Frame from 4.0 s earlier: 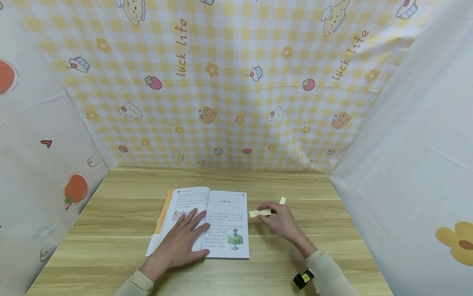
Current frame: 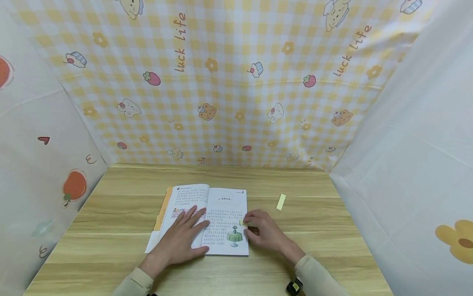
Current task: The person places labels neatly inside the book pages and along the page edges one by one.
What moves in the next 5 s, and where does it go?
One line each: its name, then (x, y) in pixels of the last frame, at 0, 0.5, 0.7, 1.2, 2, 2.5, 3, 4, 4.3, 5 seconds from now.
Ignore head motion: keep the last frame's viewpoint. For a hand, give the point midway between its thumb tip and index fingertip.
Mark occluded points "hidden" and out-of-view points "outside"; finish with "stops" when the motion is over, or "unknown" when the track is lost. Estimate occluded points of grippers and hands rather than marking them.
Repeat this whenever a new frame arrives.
right hand: (241, 229) (239, 233) (239, 234) (237, 234) (237, 234) (239, 234) (244, 231) (267, 211) (271, 208) (278, 202)

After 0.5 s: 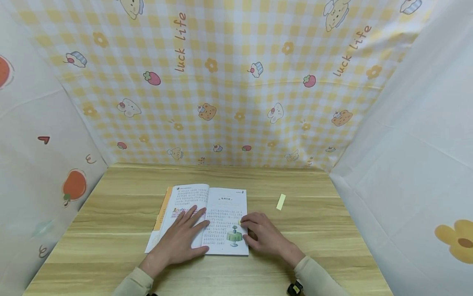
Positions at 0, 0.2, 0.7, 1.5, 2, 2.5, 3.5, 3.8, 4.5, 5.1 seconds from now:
right hand: (239, 233) (239, 234) (237, 233) (237, 234) (239, 233) (244, 231) (267, 211) (271, 208) (278, 202) (279, 201)

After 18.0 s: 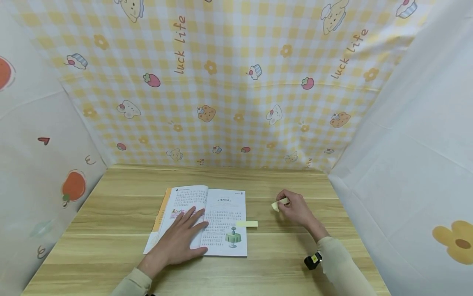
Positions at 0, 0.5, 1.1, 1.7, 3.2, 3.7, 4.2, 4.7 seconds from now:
pale yellow sticky label: (280, 203) (278, 203) (274, 203) (273, 201) (261, 194) (255, 193) (249, 192) (247, 192)
right hand: (276, 204) (273, 204) (269, 205) (267, 204) (254, 196) (249, 195) (245, 194) (243, 194)

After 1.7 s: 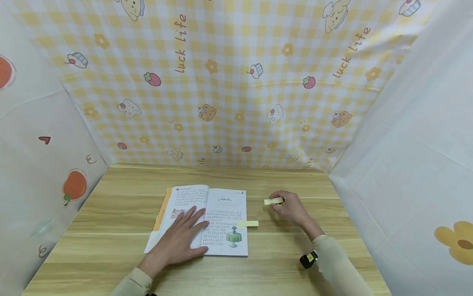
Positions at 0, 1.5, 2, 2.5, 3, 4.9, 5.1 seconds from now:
pale yellow sticky label: (273, 201) (262, 193) (256, 193) (250, 191) stops
right hand: (267, 204) (255, 196) (249, 195) (245, 194) stops

